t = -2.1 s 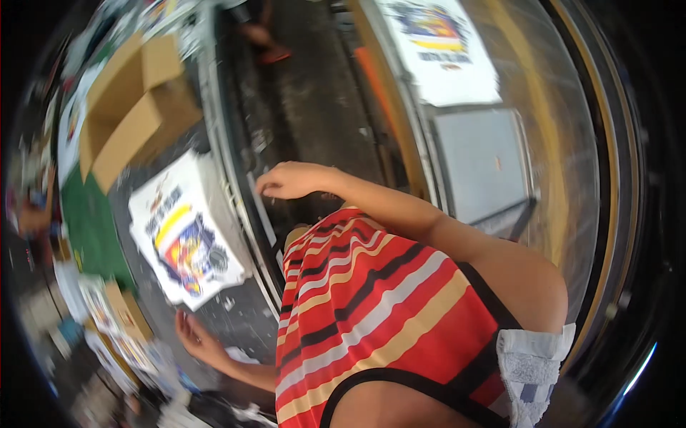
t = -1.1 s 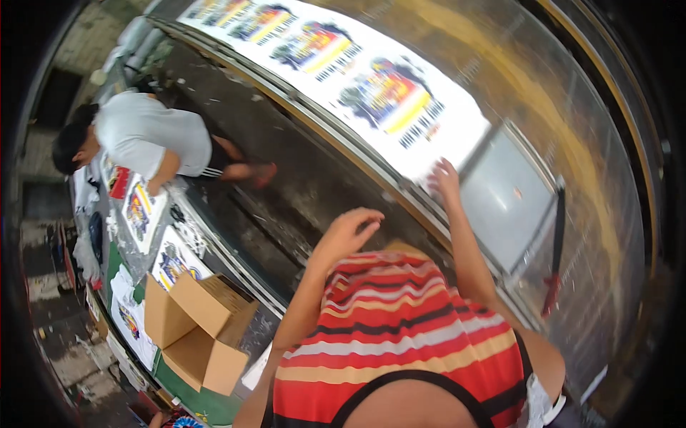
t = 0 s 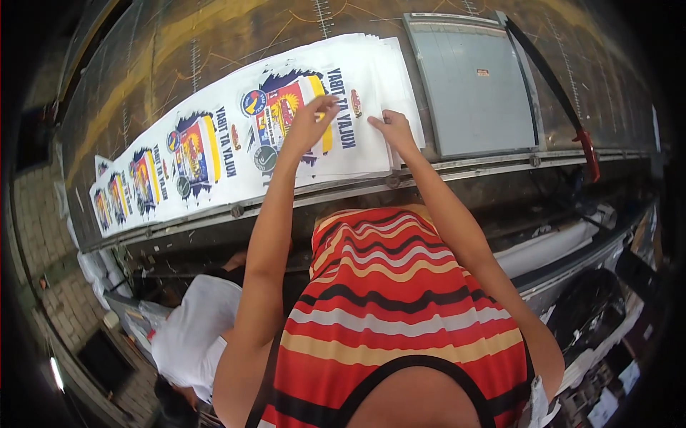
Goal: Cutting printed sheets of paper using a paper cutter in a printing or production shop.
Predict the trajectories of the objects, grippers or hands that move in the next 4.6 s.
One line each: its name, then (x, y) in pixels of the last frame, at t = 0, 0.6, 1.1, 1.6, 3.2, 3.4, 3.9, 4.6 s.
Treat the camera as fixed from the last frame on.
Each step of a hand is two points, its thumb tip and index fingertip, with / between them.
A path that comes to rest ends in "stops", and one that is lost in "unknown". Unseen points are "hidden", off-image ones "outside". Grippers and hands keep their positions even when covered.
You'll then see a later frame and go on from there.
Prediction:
long printed paper strip: (241, 139) (247, 140) (256, 134) (257, 138) (189, 164) (188, 166) (152, 176) (198, 171)
left hand: (338, 110)/(336, 102) (373, 100)/(380, 97) (370, 99)/(372, 97) (374, 100)/(376, 99) (178, 202)/(176, 215) (186, 207)/(192, 212) (171, 215)/(182, 201) (152, 220)/(153, 222)
right hand: (370, 119)/(382, 127) (386, 132)/(388, 123) (383, 135)/(383, 128) (381, 136)/(382, 127) (478, 116)/(480, 121) (460, 93)/(463, 95) unknown

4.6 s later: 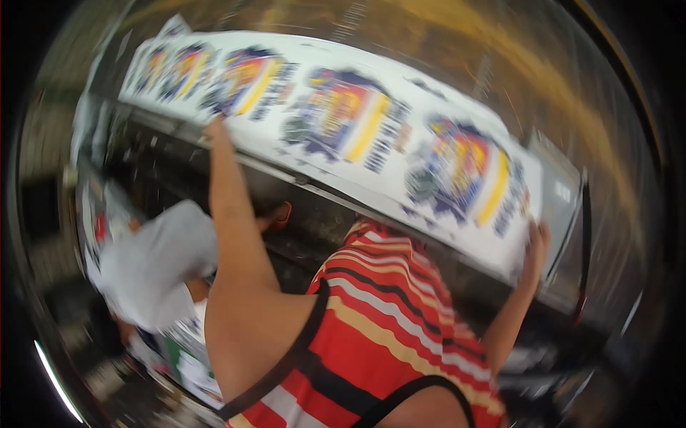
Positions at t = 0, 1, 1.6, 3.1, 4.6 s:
long printed paper strip: (316, 112) (403, 139) (422, 161) stops
left hand: (220, 113)/(216, 116) (488, 151)/(496, 130) (491, 190)/(496, 191) stops
right hand: (531, 222)/(534, 219) (485, 204)/(494, 203) (488, 209)/(491, 203) (488, 205)/(484, 203) (485, 207)/(484, 205)

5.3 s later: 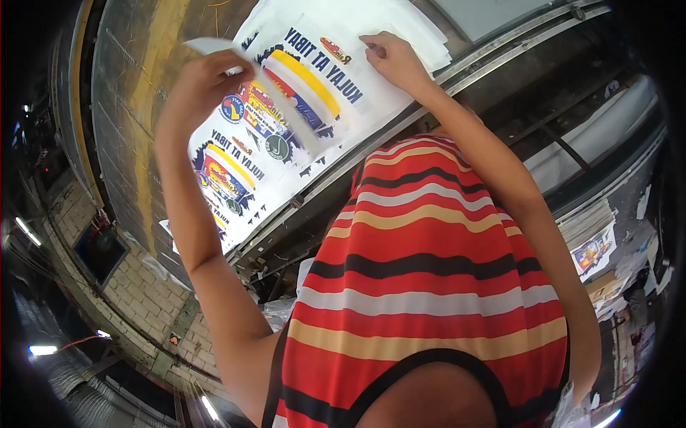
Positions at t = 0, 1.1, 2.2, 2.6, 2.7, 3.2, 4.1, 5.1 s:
long printed paper strip: (249, 144) (270, 145) stops
left hand: (243, 74)/(248, 67) (346, 42)/(355, 34) (343, 45)/(355, 36) (339, 45)/(347, 39) (339, 44)/(352, 35) (335, 50)/(350, 38) (340, 43)/(344, 40) (331, 50)/(335, 48)

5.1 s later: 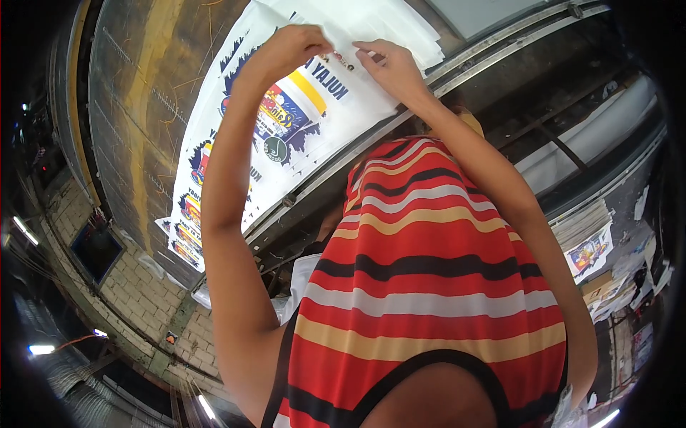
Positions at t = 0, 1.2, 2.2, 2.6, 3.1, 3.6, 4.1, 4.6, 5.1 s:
long printed paper strip: (263, 144) (279, 144) (225, 179) (238, 163) (257, 127) (238, 146) (268, 107) (278, 97) hidden
left hand: (322, 49)/(326, 47) (354, 39)/(358, 36) (249, 117)/(224, 114) (275, 140)/(249, 142) (223, 170)/(210, 167) (340, 63)/(302, 45) (431, 46)/outside (426, 45)/outside unknown
right hand: (364, 57)/(358, 47) (375, 53)/(369, 46) outside outside outside outside outside (526, 60)/(525, 20) (500, 69)/(504, 37)

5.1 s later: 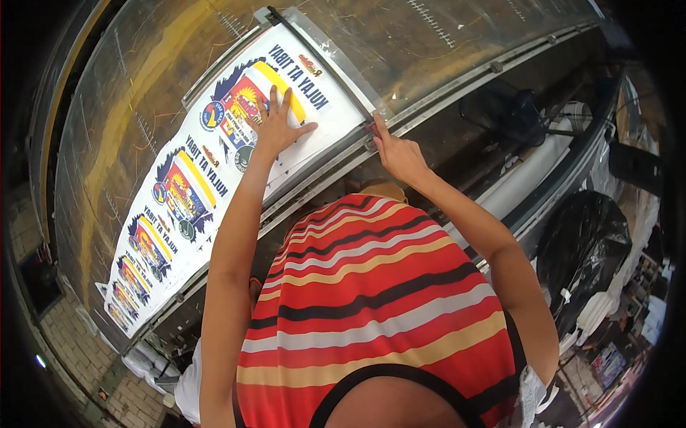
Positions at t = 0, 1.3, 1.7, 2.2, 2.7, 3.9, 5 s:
long printed paper strip: hidden (198, 180) (201, 178) (205, 172) hidden (221, 173) (203, 185)
paper cutter blade arm with red handle: (338, 80) (370, 90) (367, 98) stops
right hand: (377, 142)/(381, 112) (382, 126)/(378, 119) (406, 97)/(409, 83) (378, 90)/(389, 69) (369, 86)/(371, 70) (508, 252)/(508, 254) (343, 78)/(344, 80)

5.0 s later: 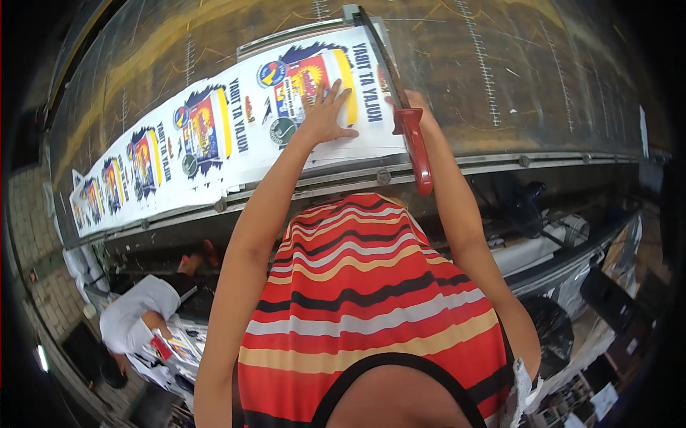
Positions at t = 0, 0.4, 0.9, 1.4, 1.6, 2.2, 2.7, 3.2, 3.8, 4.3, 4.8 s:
long printed paper strip: (220, 128) (229, 122) (204, 133) (184, 143) (182, 143) (177, 145) (171, 148) (169, 149) (167, 150) (180, 143) (213, 116)
paper cutter blade arm with red handle: (397, 94) (397, 94) (333, 109) (347, 112) (314, 120) (314, 120) (314, 120) (306, 124) (220, 158) stops
left hand: (353, 138)/(346, 90) (319, 133)/(304, 79) unknown
right hand: (390, 99)/(389, 101) (477, 83)/(488, 82) (336, 204)/(351, 155) (357, 194)/(369, 165) (376, 193)/(382, 158) (375, 92)/(382, 95) (360, 133)/(393, 91) (320, 205)/(336, 174) (336, 114)/(338, 103) (362, 91)/(366, 92) (359, 115)/(382, 88)

